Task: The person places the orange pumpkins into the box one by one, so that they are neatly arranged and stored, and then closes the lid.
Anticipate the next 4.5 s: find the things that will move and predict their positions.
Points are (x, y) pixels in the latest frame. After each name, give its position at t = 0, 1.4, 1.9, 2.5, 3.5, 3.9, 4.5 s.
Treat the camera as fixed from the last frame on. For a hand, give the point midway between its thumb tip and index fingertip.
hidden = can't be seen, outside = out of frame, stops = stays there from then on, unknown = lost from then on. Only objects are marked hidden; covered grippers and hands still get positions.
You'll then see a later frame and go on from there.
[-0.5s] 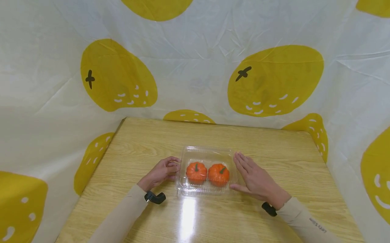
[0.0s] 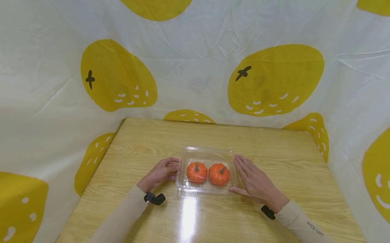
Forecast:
left hand: (184, 166) (183, 191) stops
right hand: (236, 175) (237, 177) (245, 176) (243, 190) (237, 193) stops

